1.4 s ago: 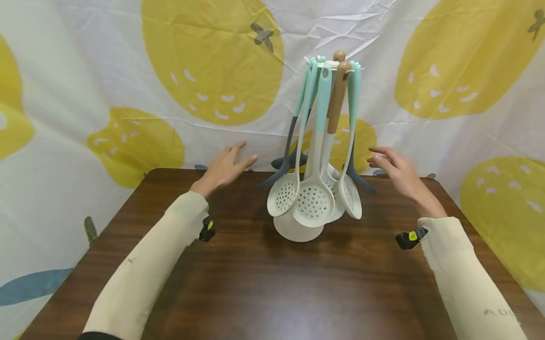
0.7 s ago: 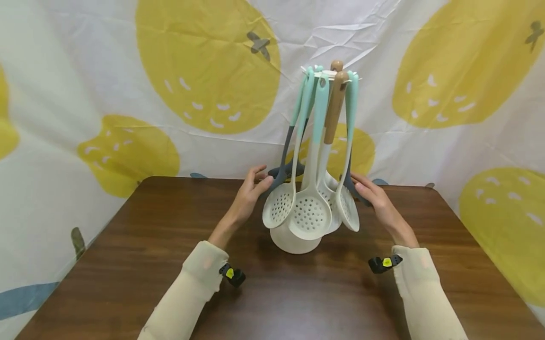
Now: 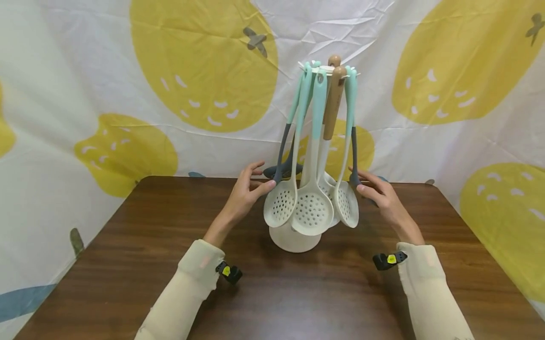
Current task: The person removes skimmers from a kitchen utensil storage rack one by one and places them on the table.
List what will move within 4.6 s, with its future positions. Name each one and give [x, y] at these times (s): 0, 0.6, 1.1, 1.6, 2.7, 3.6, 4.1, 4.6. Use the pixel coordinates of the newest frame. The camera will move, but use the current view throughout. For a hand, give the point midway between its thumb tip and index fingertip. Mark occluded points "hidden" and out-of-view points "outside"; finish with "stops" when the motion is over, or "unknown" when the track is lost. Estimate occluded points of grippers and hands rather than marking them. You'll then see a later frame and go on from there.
dark gray skimmer with mint handle: [355, 159] [384, 145] [426, 168] [428, 207] [433, 220] [443, 225] stops
dark gray skimmer with mint handle: [282, 151] [278, 152] [279, 153] [279, 153] [274, 152] [267, 149] [251, 155] [198, 174]
left hand: [265, 171] [261, 168] [265, 171] [267, 172] [263, 175] [263, 175] [256, 177] [211, 198]
right hand: [345, 176] [361, 169] [401, 188] [419, 224] [424, 228] [409, 203] [358, 177] [331, 179]

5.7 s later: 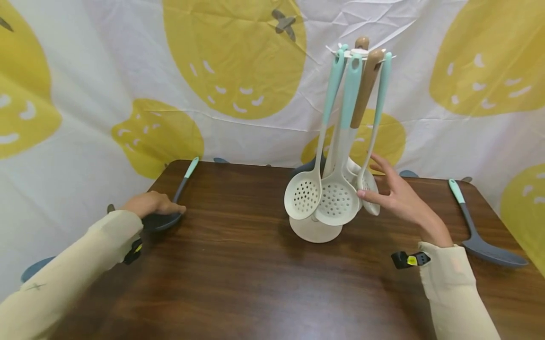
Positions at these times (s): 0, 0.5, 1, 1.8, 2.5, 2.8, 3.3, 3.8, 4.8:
cream oval skimmer with mint handle: [368, 157] [368, 156] [368, 155] [368, 156] [389, 150] [399, 153] [425, 154] [439, 170] [433, 211]
left hand: [177, 203] [179, 201] [183, 201] [201, 175] [284, 161] [305, 173] [308, 182] stops
right hand: [354, 171] [353, 172] [352, 176] [351, 179] [362, 175] [375, 175] [400, 176] [421, 192] [420, 225]

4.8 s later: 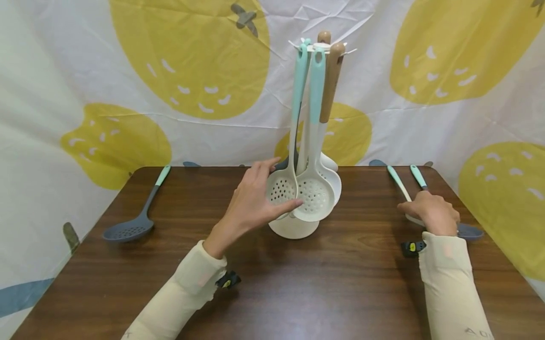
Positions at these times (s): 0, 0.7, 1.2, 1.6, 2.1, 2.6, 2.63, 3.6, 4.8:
cream oval skimmer with mint handle: [406, 194] [400, 193] [394, 192] [397, 192] [399, 192] [398, 192] [398, 192] [393, 201] [393, 201]
cream oval skimmer with mint handle: [291, 150] [292, 150] [292, 150] [293, 150] [292, 150] [290, 149] [289, 149] [274, 141] [178, 177]
left hand: [286, 180] [287, 180] [288, 180] [288, 180] [288, 181] [286, 183] [286, 183] [274, 175] [181, 200]
right hand: [395, 208] [389, 204] [384, 203] [387, 198] [386, 200] [381, 200] [381, 200] [326, 171] [306, 179]

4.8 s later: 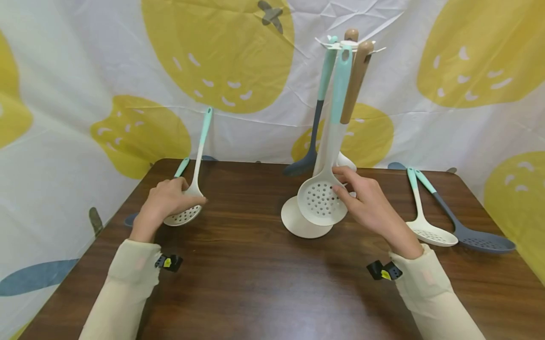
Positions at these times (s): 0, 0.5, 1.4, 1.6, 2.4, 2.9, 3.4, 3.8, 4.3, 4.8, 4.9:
cream oval skimmer with mint handle: [197, 170] [195, 179] [199, 193] stops
cream round skimmer with mint handle: [330, 154] [329, 155] [328, 157] [328, 157] [330, 157] [359, 144] [414, 148] [404, 187] [390, 195] [386, 199] [384, 199]
left hand: [199, 192] [198, 203] [203, 209] [204, 208] [204, 201] [205, 194] [230, 178] [270, 168] [284, 167] stops
right hand: [323, 178] [325, 178] [323, 180] [322, 180] [323, 180] [347, 171] [394, 179] [393, 203] [385, 209] [381, 211] [380, 212]

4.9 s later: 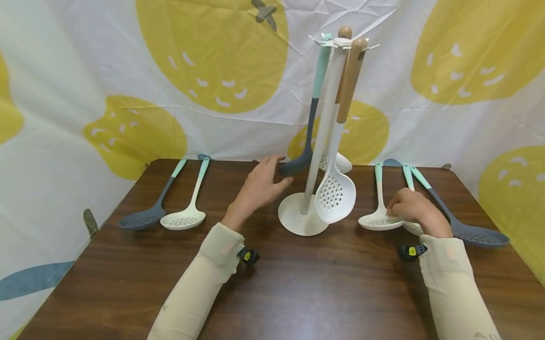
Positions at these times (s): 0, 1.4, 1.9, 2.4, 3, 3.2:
dark gray skimmer with mint handle: [310, 132] [311, 132] [308, 128] [302, 125] [275, 129] [257, 142]
left hand: [283, 168] [291, 173] [286, 169] [280, 168] [257, 172] [241, 184]
right hand: [376, 209] [374, 187] [367, 180] [361, 176] [352, 174] [352, 174]

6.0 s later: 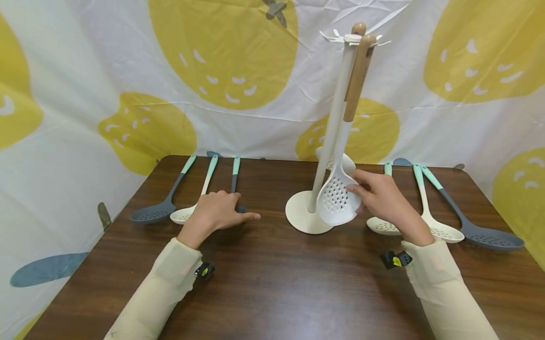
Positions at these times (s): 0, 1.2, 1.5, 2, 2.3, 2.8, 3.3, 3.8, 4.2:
white skimmer with wooden handle: [342, 142] [375, 126] [390, 120] [377, 158] [369, 168] [362, 184] [353, 192] [339, 197] [339, 198]
right hand: [336, 185] [357, 174] [373, 175] [377, 196] [375, 201] [377, 204] [363, 212] [351, 218] [349, 217]

